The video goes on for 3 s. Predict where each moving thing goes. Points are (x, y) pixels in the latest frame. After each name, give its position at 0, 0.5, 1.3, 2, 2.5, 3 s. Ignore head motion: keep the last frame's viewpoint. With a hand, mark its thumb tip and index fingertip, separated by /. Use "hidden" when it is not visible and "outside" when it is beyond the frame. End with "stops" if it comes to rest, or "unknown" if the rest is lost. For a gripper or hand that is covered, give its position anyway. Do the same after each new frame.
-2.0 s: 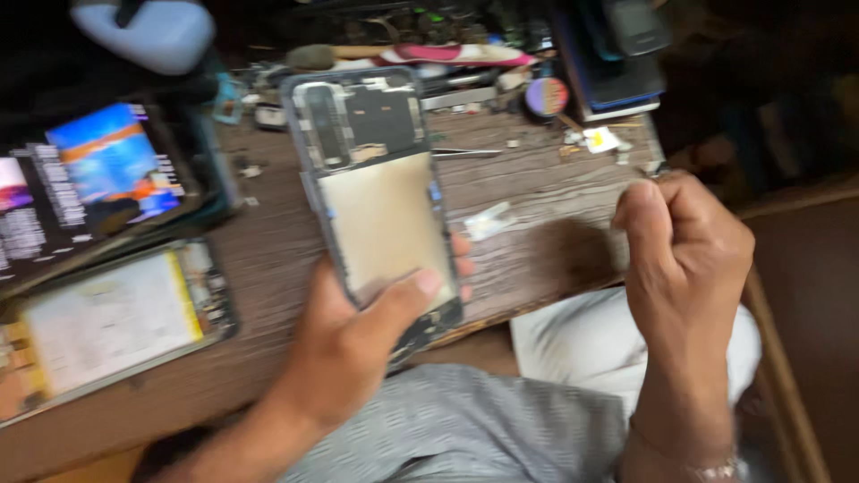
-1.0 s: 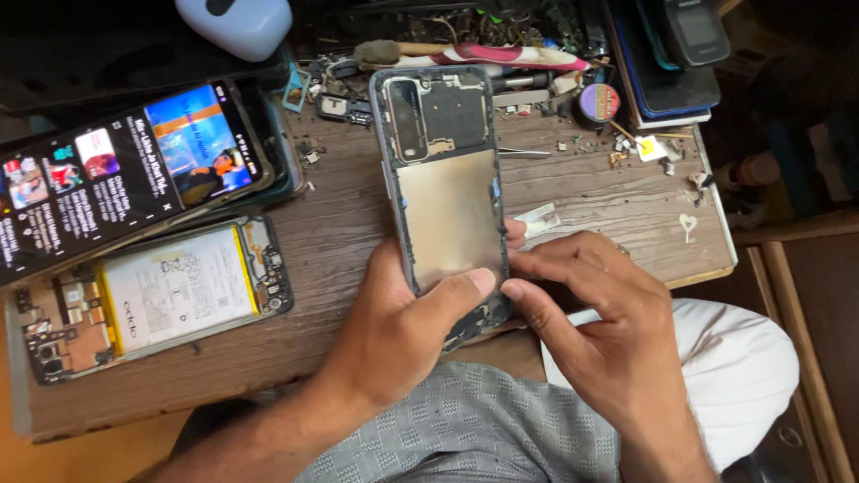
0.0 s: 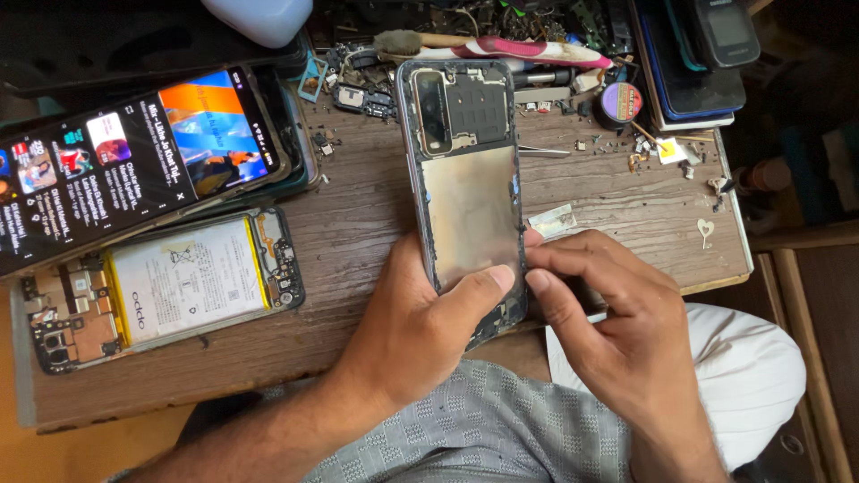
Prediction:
left hand: (500, 271)/(526, 246) (500, 273)/(514, 263) (499, 273)/(521, 260) (503, 276)/(535, 247) (508, 278)/(532, 252) (506, 280)/(515, 281)
right hand: (536, 277)/(530, 254) (526, 258)/(536, 252) (530, 269)/(538, 254) (541, 277)/(536, 258) (530, 266)/(547, 265) (553, 259)/(558, 263)

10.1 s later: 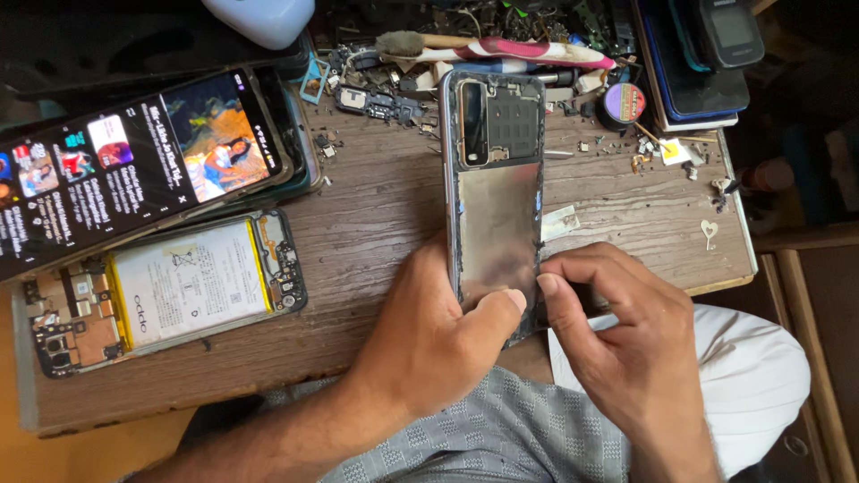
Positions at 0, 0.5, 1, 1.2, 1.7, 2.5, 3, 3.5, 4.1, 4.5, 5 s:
smartphone with back cover removed and exposed silver plate: (495, 205) (485, 211) (479, 221) (476, 220) (475, 221) (480, 215) (483, 218) (481, 213) stops
left hand: (509, 298)/(518, 283) (506, 290)/(514, 283) (498, 291)/(502, 246) (498, 290)/(505, 248) (505, 291)/(514, 281) (506, 287)/(521, 269) (505, 291)/(517, 273) stops
right hand: (547, 279)/(549, 273) (557, 274)/(546, 271) (541, 282)/(544, 272) (535, 274)/(542, 268) (554, 272)/(540, 267) (542, 264)/(547, 259) (543, 274)/(547, 261) (539, 258)/(546, 256) (548, 272)/(551, 263) (541, 251)/(548, 252) (548, 269)/(548, 236)

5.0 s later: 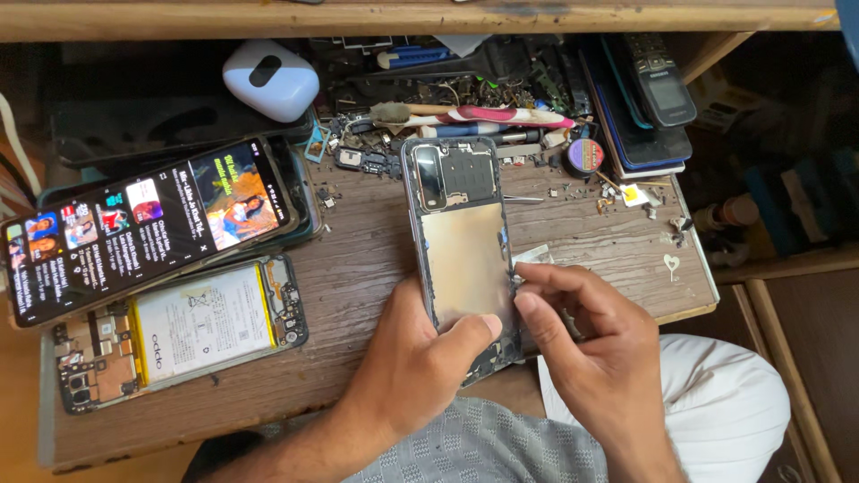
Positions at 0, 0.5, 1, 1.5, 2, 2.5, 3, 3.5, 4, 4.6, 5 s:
right hand: (527, 302)/(526, 272) (514, 297)/(527, 286) (529, 292)/(528, 293) (539, 288)/(527, 291) (527, 308)/(531, 287) (515, 297)/(533, 289) (533, 291)/(526, 293) (543, 283)/(532, 291) (625, 271)/(603, 287) (695, 241)/(697, 231) (641, 417)/(613, 422)

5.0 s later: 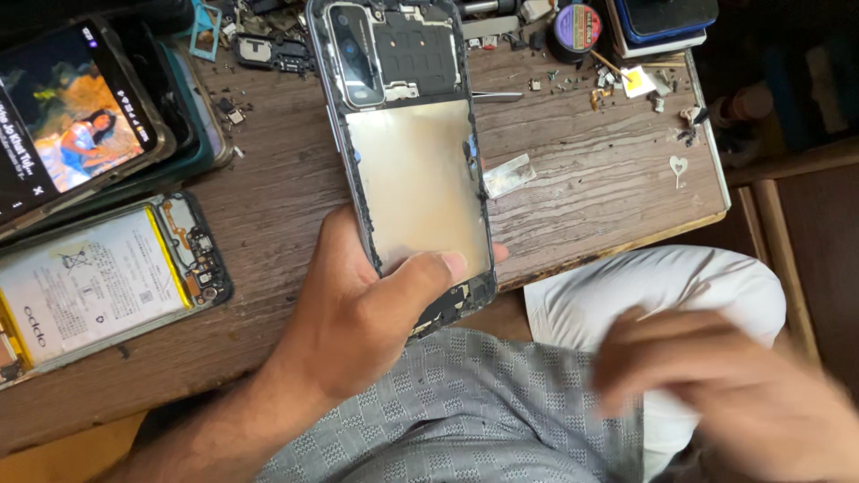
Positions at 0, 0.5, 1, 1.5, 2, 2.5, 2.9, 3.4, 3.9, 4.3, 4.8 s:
smartphone with back cover removed and exposed silver plate: (407, 161) (409, 163) (412, 164) (412, 173) (420, 169) (401, 172) (401, 167) (383, 176) (471, 229) (452, 251) (459, 249)
small silver foil piece: (509, 174) (509, 174) (509, 174) (509, 174) (509, 174) (509, 174) (509, 174) (509, 174) (509, 174) (509, 169) (535, 125)
left hand: (446, 257)/(481, 234) (451, 255)/(488, 232) (449, 255)/(481, 228) (451, 261)/(475, 235) (452, 277)/(459, 194) (448, 257)/(480, 233) (446, 258)/(475, 225) (435, 249)/(459, 231) (395, 294)/(323, 96) (409, 326)/(406, 191) (421, 326)/(410, 190)
right hand: (633, 347)/(601, 353) (468, 202)/(457, 182) (421, 307)/(407, 289) (533, 257)/(536, 223) (494, 209)/(512, 211) (663, 128)/(654, 158) (661, 128)/(672, 113) (488, 273)/(489, 216) (578, 186)/(555, 172) (587, 177)/(554, 135) (607, 145)/(578, 66)

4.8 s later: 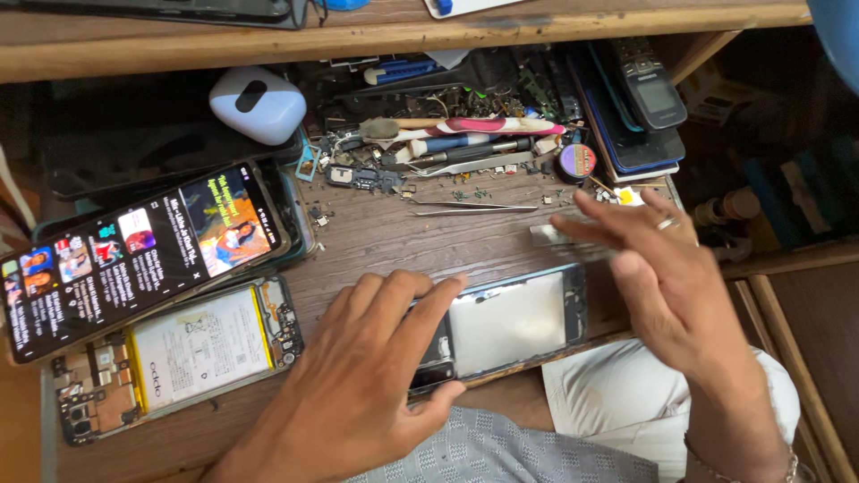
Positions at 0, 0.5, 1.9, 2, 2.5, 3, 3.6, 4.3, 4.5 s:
metal tweezers: (475, 208) (473, 209) (617, 257) (618, 259) (613, 253) (610, 248) (614, 246) (600, 237) (606, 233)
left hand: (456, 396)/(452, 280) (462, 389)/(448, 273) (476, 397)/(448, 273) (477, 396)/(447, 274) (471, 395)/(445, 275) (477, 392)/(448, 273) stops
right hand: (604, 253)/(579, 192) (518, 213)/(523, 200) (583, 259)/(597, 260) (578, 259)/(593, 259) (570, 259)/(584, 255) (565, 258)/(579, 253) (563, 252)/(579, 246) (557, 249)/(569, 245) (565, 245)/(573, 246)

